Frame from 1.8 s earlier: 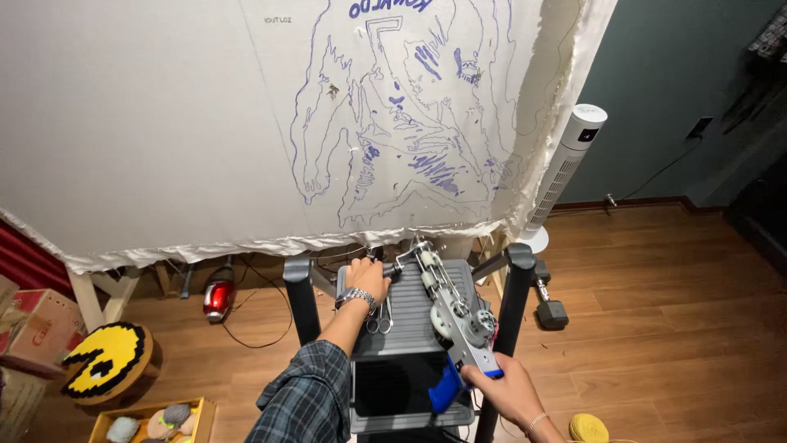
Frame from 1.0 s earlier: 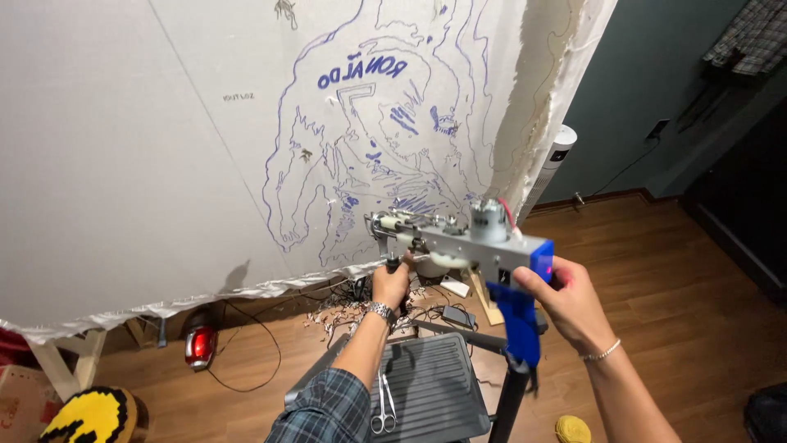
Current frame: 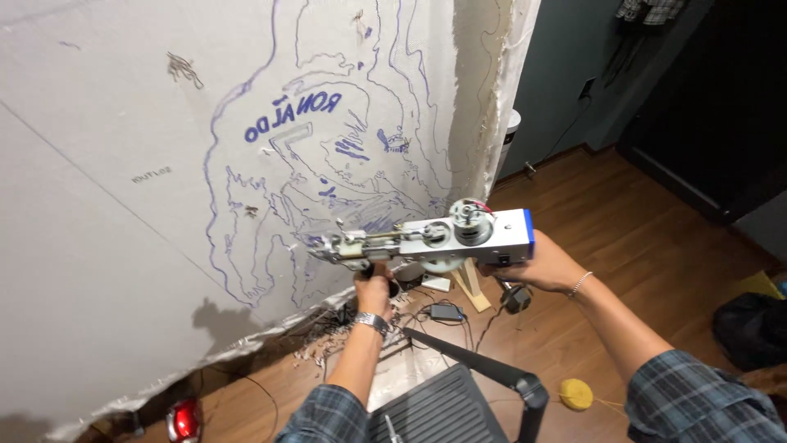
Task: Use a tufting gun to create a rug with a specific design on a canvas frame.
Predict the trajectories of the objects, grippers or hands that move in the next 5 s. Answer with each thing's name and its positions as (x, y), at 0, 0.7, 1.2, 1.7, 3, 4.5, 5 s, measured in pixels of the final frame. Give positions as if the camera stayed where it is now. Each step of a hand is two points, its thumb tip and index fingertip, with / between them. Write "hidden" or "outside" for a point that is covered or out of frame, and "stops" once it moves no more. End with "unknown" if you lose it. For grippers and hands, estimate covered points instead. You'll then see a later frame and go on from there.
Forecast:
grey and blue tufting gun: (443, 240) (394, 229) (363, 194) (371, 208) (299, 160) hidden hidden
yellow yarn strand: (611, 405) (509, 257) (441, 159) (417, 100) (304, 10) outside outside
left hand: (383, 264)/(383, 266) (342, 229)/(345, 228) (296, 186)/(299, 187) (334, 142)/(333, 161) (358, 103)/(351, 116) unknown
right hand: (487, 275)/(482, 244) (493, 277)/(455, 250) (426, 143)/(395, 137) (419, 72)/(415, 69) outside outside outside

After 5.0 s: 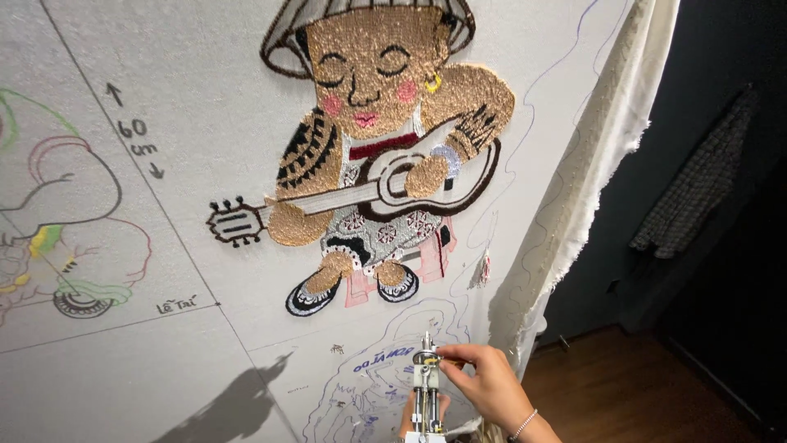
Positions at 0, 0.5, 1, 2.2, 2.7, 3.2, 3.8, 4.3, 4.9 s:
grey and blue tufting gun: hidden hidden (473, 433) (442, 432) outside outside outside outside outside
yellow yarn strand: (434, 359) (464, 365) (476, 353) (447, 384) (455, 375) (453, 380) (452, 384) (449, 391) (442, 370)
needle threader with red-white tassel: (484, 268) (484, 268) (484, 268) (448, 291) (441, 352) (445, 356) (441, 360) (389, 364) (380, 352)
right hand: (443, 366)/(440, 350) (464, 367)/(467, 360) (475, 337)/(474, 339) (448, 276)/(448, 276) (428, 333)/(418, 333) (424, 334)/(413, 334) (420, 347)/(409, 346) (433, 330)/(423, 326) (449, 376)/(442, 359)

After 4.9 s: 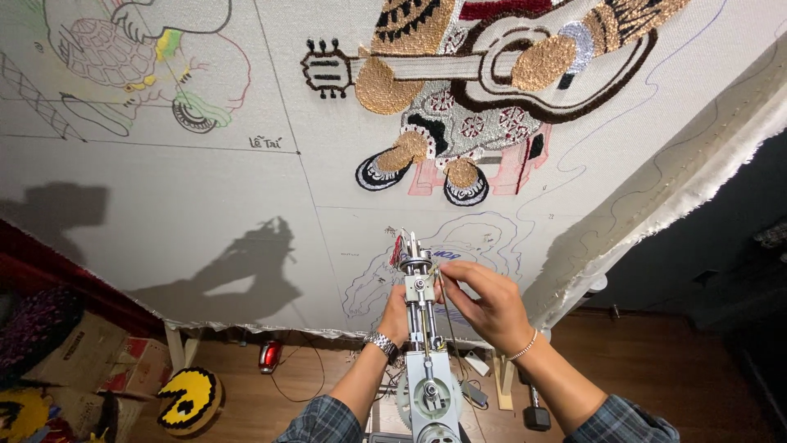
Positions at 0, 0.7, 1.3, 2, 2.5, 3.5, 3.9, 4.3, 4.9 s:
grey and blue tufting gun: (427, 359) (427, 362) (422, 362) (403, 353) (396, 349) (412, 257) (416, 238) (425, 214) (448, 176)
yellow yarn strand: (440, 276) (431, 264) (437, 290) (419, 255) (473, 282) (475, 234) (437, 240) (453, 209) (492, 168)
needle threader with red-white tassel: (397, 252) (399, 259) (386, 261) (509, 323) (574, 357) (550, 227) (587, 143) stops
left hand: (438, 293)/(442, 291) (436, 292)/(446, 291) (422, 293)/(440, 292) (428, 294)/(435, 290) (433, 292)/(436, 285) (457, 232)/(456, 242) (455, 228)/(456, 238) (470, 191)/(472, 202) (493, 137)/(492, 127)
right hand: (446, 284)/(445, 266) (444, 267)/(438, 253) (416, 253)/(411, 242) (422, 243)/(414, 247) (533, 295)/(532, 299) (604, 192)/(597, 190) (628, 133)/(626, 136) (617, 128)/(632, 129) (534, 82)/(534, 66)

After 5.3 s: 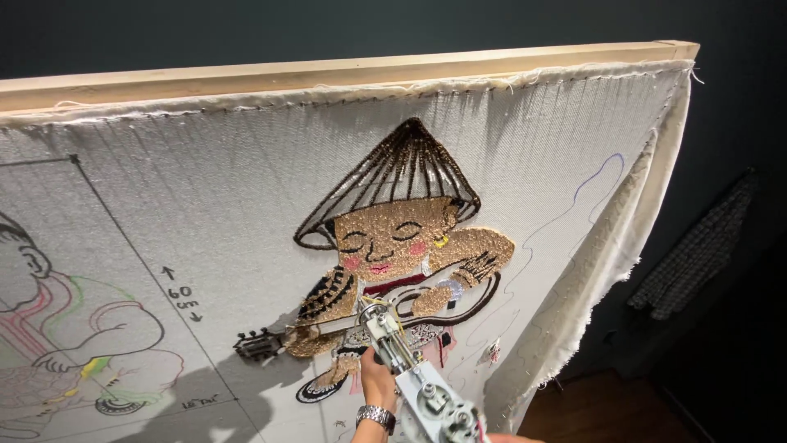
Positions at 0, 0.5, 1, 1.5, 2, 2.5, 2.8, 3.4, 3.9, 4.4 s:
grey and blue tufting gun: (424, 391) (471, 365) (488, 377) (497, 396) (511, 401) (512, 403) (511, 403) (523, 409) (538, 414) (573, 430)
yellow yarn strand: (373, 303) (418, 395) (428, 396) (429, 413) (427, 420) (425, 421) (428, 423) (431, 432) (434, 432) outside
left hand: (386, 351)/(391, 346) (388, 338)/(386, 336) (407, 349)/(411, 348) (420, 366)/(425, 363) (428, 382)/(423, 358) (427, 382)/(423, 373) (433, 396)/(431, 393) (432, 384)/(439, 385) (447, 396)/(449, 391) (447, 413)/(461, 412)
right hand: (504, 430)/(468, 398) (477, 428)/(489, 403) (494, 442)/(506, 430) outside outside outside outside outside outside outside

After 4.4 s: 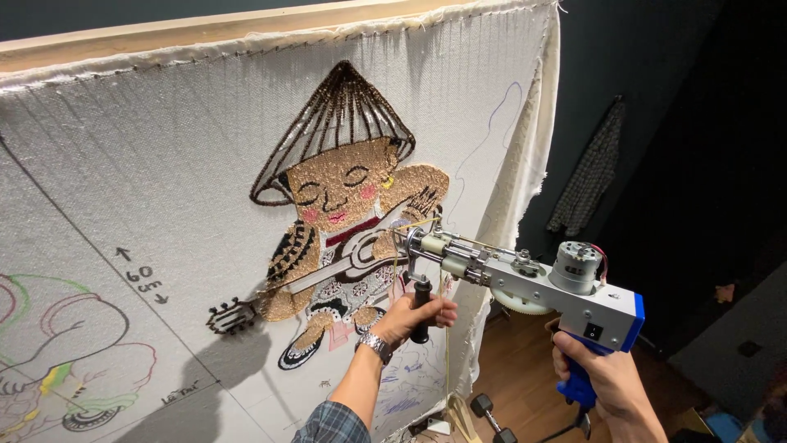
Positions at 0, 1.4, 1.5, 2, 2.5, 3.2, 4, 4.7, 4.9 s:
grey and blue tufting gun: (536, 283) (554, 270) (553, 270) (546, 272) (535, 277) (521, 275) stops
yellow yarn strand: (446, 345) (429, 207) (428, 207) (442, 284) (440, 308) (425, 322) stops
left hand: (442, 304)/(452, 306) (412, 281)/(418, 257) (411, 267)/(420, 247) (438, 274)/(445, 264) (428, 278)/(439, 270) (413, 282)/(426, 277) (421, 281)/(427, 289) stops
right hand: (556, 334)/(559, 337) (583, 322)/(574, 317) (584, 323)/(574, 318) (581, 329)/(567, 322) (567, 333)/(554, 328) (554, 329)/(545, 326) stops

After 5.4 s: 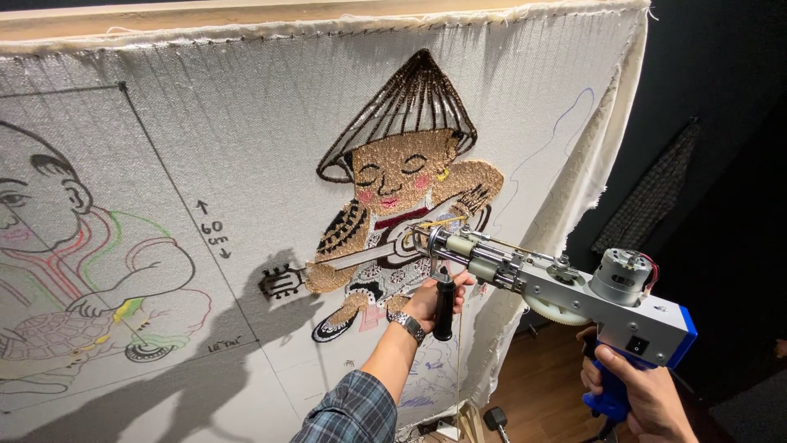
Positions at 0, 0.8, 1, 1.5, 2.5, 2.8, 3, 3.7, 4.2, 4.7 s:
grey and blue tufting gun: (566, 287) (568, 289) (572, 289) (581, 290) (587, 280) (547, 278) (529, 272) (486, 255) (449, 230) (446, 228)
yellow yarn strand: (460, 322) (454, 324) (456, 323) (459, 348) (473, 335) (452, 335) (442, 329) (416, 305) (392, 283) (386, 282)
left hand: (464, 273)/(470, 284) (470, 287)/(473, 301) (467, 281)/(472, 294) (473, 280)/(479, 289) (477, 288)/(481, 258) (468, 270)/(462, 267) (450, 261)/(448, 262) (417, 248)/(415, 251) (394, 233)/(390, 238) (388, 233)/(385, 237)
right hand: (597, 347)/(587, 339) (600, 346)/(588, 338) (601, 347)/(590, 339) (611, 350)/(609, 345) (615, 343)/(609, 334) (574, 338)/(569, 327) (555, 332)/(557, 349) (503, 314)/(497, 314) (459, 294)/(451, 288) (453, 290)/(446, 285)

